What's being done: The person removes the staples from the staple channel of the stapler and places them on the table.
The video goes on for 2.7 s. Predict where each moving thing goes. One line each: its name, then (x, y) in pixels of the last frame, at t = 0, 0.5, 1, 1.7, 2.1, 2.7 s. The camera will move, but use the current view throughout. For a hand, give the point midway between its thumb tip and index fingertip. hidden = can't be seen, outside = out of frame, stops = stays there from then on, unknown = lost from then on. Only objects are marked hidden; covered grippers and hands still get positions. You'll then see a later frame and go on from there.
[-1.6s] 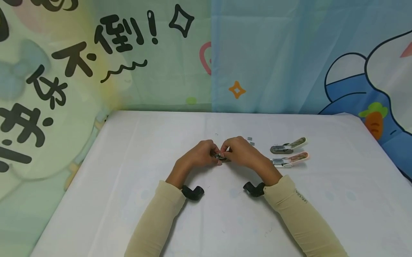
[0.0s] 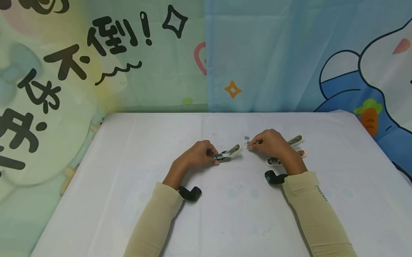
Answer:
green and white stapler: (225, 154) (225, 155) (226, 154) (228, 153) (241, 160) (270, 171)
left hand: (225, 159) (225, 159) (226, 159) (226, 158) (237, 165) (263, 177)
right hand: (257, 146) (257, 145) (261, 143) (247, 146) (260, 152) (289, 162)

